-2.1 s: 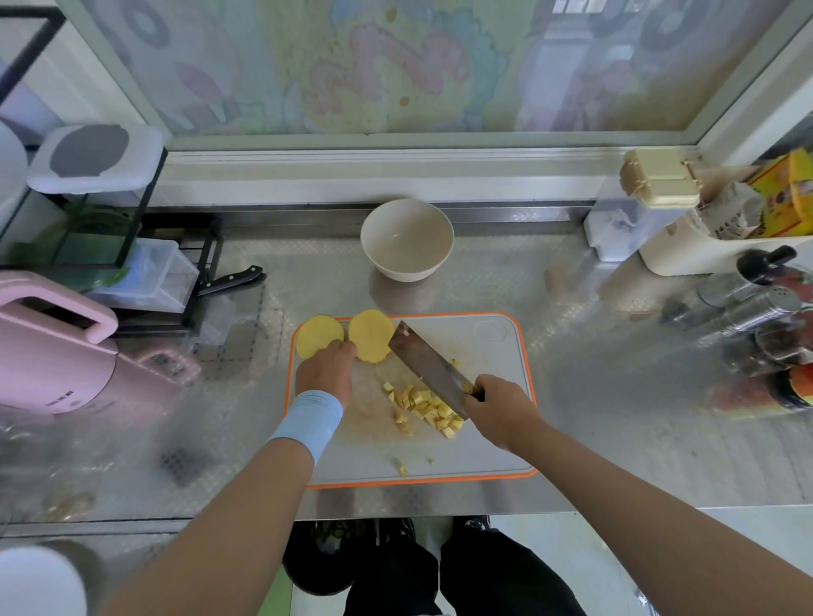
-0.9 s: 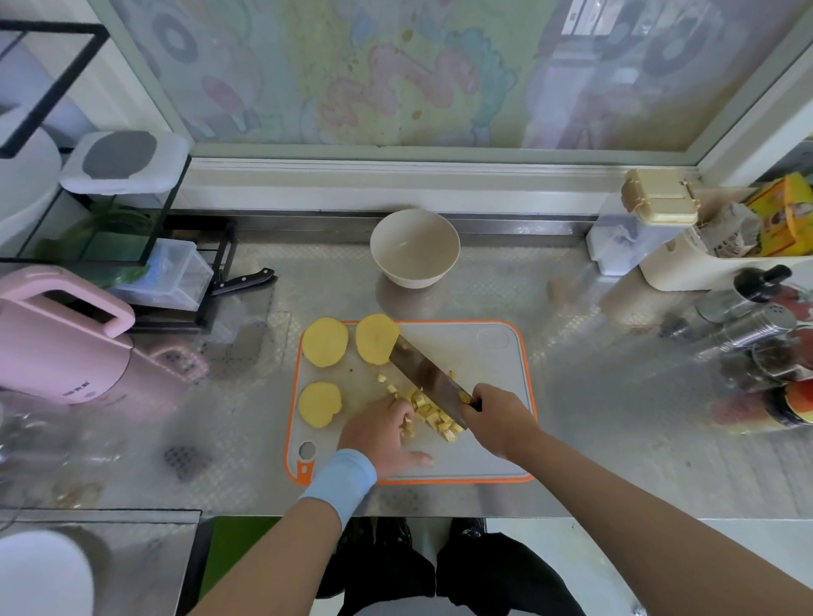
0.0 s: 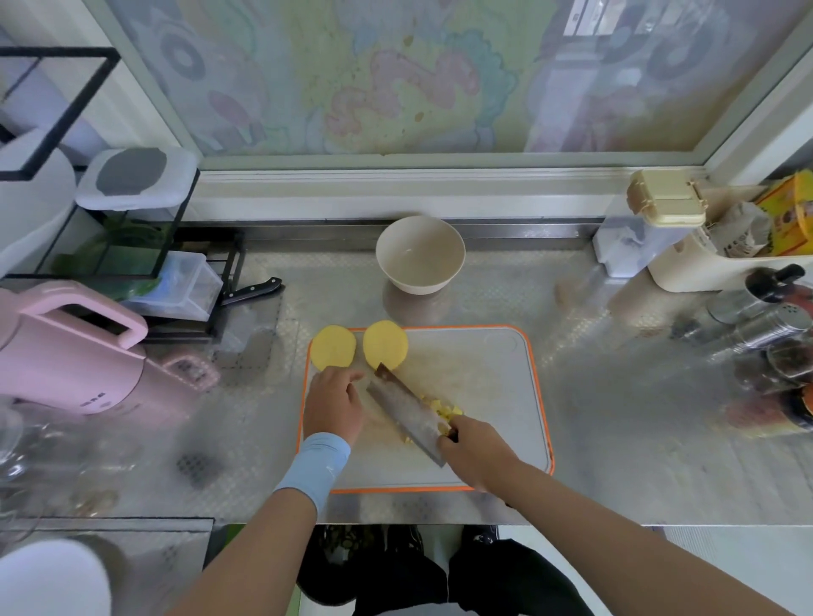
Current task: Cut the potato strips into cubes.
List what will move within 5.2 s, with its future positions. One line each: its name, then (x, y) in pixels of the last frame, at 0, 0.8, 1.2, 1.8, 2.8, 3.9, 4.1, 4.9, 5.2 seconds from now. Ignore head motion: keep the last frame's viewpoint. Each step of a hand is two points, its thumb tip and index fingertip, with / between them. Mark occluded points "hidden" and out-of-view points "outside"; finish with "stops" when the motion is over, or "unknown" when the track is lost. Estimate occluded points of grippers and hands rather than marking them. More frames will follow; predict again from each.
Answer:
steel cleaver with black handle: (410, 414) (459, 398) (485, 392) (482, 393) (465, 354) (434, 366) (418, 380) (411, 397) (416, 412)
pile of potato cubes: (440, 411) (458, 387) (482, 385) (490, 388) (468, 388) (463, 379) stops
large round potato slice: (385, 344) (385, 344) (385, 344) (385, 344) (385, 344) (400, 410) (400, 420) (409, 428) (411, 427)
left hand: (345, 386)/(360, 374) (414, 367)/(417, 364) (469, 391)/(469, 379) (470, 372)/(472, 371) (422, 368)/(440, 357) (417, 434)/(393, 380) (424, 449)/(386, 387) (405, 457)/(408, 420) (410, 469)/(412, 447)
right hand: (447, 439)/(459, 448) (485, 406)/(498, 407) (508, 397)/(511, 393) (516, 393)/(517, 381) (508, 370)/(512, 384) (468, 388)/(476, 400) (457, 405)/(464, 421) (456, 415)/(456, 429) (450, 418)/(454, 429)

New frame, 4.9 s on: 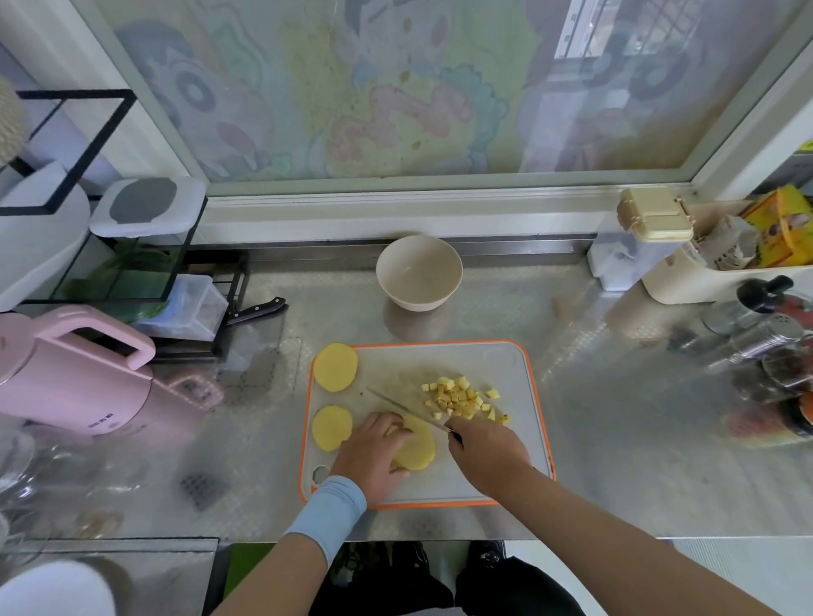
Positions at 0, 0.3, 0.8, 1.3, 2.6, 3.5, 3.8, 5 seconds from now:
steel cleaver with black handle: (413, 413) (418, 427) (420, 427) (407, 416) (405, 421) (405, 426) stops
left hand: (408, 472)/(410, 435) (413, 485)/(415, 463) (411, 479)/(411, 461) (415, 469)/(413, 453) stops
right hand: (457, 429)/(457, 444) (452, 433)/(456, 444) (470, 448)/(459, 445) (465, 447)/(450, 436) (455, 440)/(449, 440) (462, 456)/(449, 443) (457, 452)/(447, 448) (457, 457)/(437, 432)

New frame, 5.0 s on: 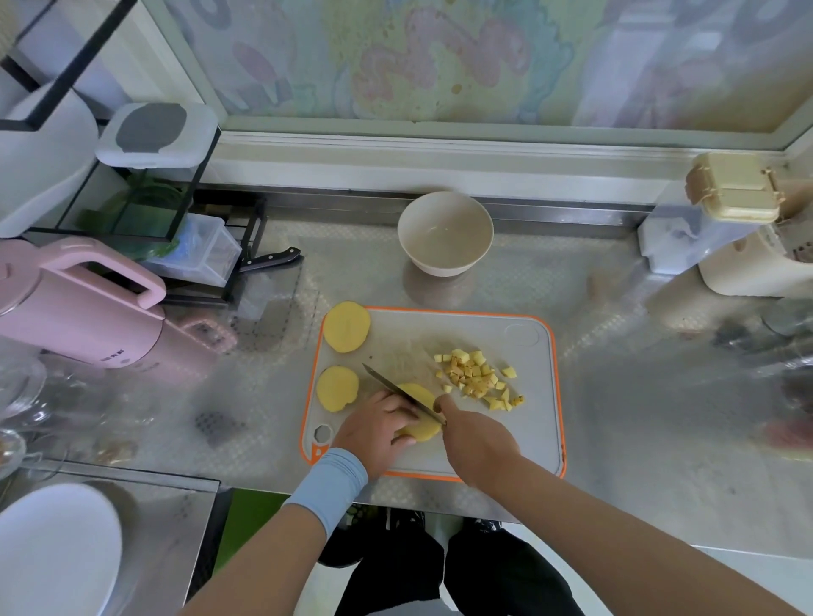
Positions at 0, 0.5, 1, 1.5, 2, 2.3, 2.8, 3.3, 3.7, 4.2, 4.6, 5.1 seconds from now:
steel cleaver with black handle: (408, 396) (410, 393) (407, 409) (411, 408) (409, 407) (409, 412) (409, 409) (410, 407) (403, 418) stops
left hand: (412, 440)/(414, 422) (410, 441)/(415, 425) (410, 437)/(405, 436) stops
right hand: (464, 435)/(445, 407) (455, 417)/(442, 418) (466, 444)/(452, 429) (472, 445)/(459, 434) (465, 444)/(456, 437) (463, 449)/(452, 441) (463, 443)/(435, 411) (463, 437)/(448, 428) (469, 454)/(448, 438) (462, 452)/(448, 436) (450, 443)/(447, 443) (457, 446)/(433, 426)

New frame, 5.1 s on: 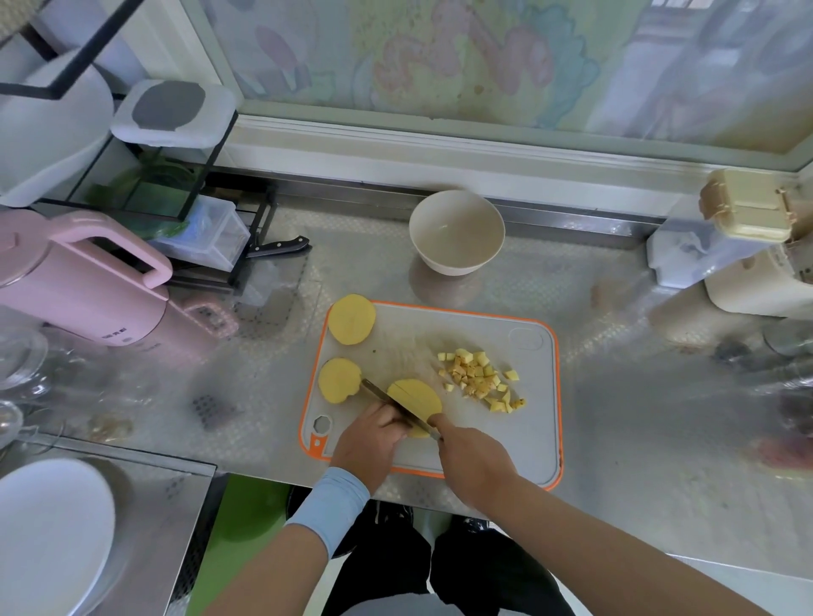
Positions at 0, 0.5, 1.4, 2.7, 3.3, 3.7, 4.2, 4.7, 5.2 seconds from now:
steel cleaver with black handle: (404, 411) (405, 410) (401, 417) (420, 403) (450, 378) (441, 381) (435, 381) (418, 382) (419, 379)
left hand: (404, 429)/(410, 431) (400, 430)/(404, 436) (400, 428)/(402, 435) (401, 423)/(393, 434) (410, 433)/(422, 383) (437, 417)/(396, 391) (427, 443)/(424, 413) (424, 434)/(423, 419) (424, 434)/(424, 421)
right hand: (456, 445)/(434, 423) (455, 439)/(447, 437) (453, 456)/(443, 439) (460, 426)/(467, 437) (478, 408)/(485, 419) (469, 410)/(475, 420) (470, 403)/(472, 412) (481, 416)/(464, 401) (480, 414)/(464, 405)

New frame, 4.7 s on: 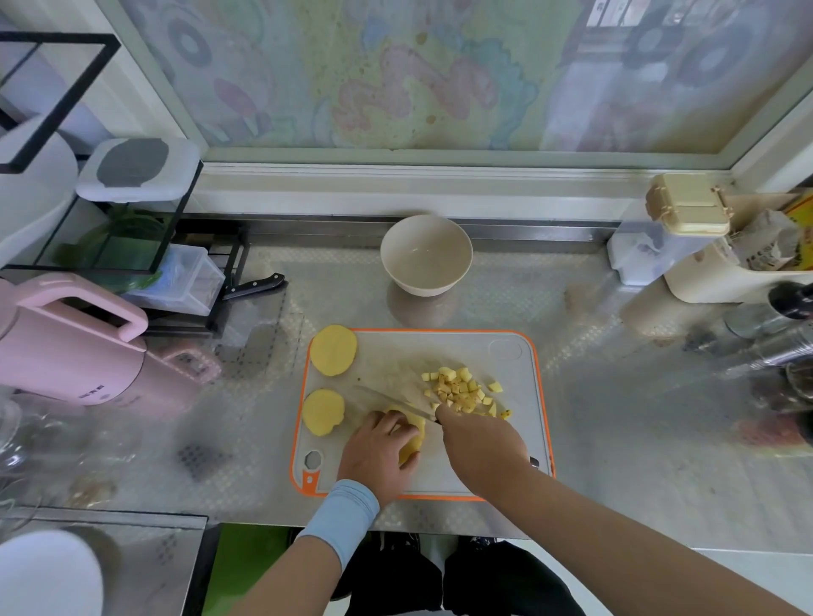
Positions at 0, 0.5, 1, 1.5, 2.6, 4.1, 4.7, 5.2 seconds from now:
steel cleaver with black handle: (404, 405) (404, 403) (403, 400) (401, 409) (400, 407) (396, 417) (395, 412) (399, 426)
right hand: (469, 432)/(451, 419) (468, 430)/(451, 423) (449, 422)/(446, 426) (453, 427)/(444, 422) (448, 427)/(447, 431) (456, 443)/(446, 441) (442, 430)/(443, 436) (453, 447)/(453, 448)

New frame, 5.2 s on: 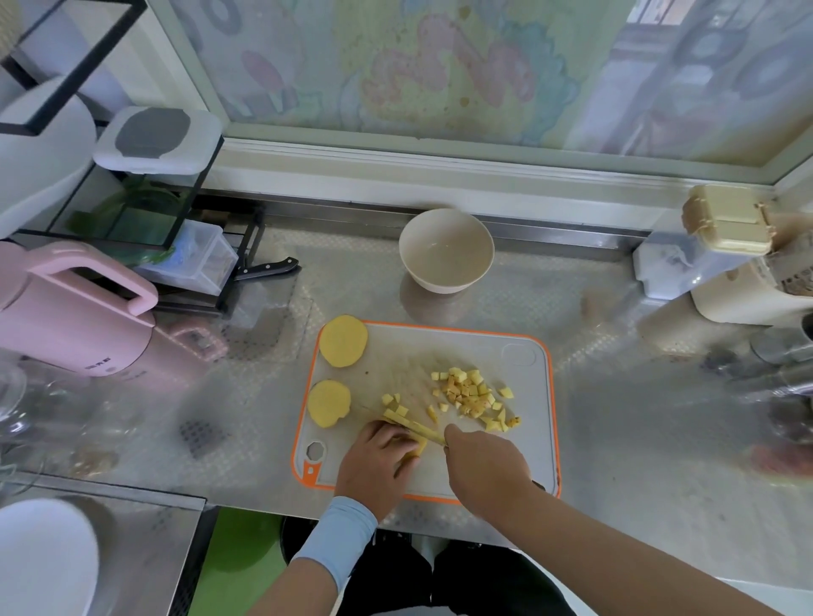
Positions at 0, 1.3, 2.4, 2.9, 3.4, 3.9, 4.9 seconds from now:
left hand: (415, 458)/(416, 449) (411, 456)/(413, 452) (412, 457)/(414, 456) (412, 457)/(413, 454) (405, 457)/(407, 459) stops
right hand: (460, 451)/(460, 452) (450, 443)/(454, 450) (463, 468)/(451, 457) (446, 465)/(446, 465) (443, 457)/(446, 463) (444, 458)/(446, 460) (438, 465)/(439, 466)

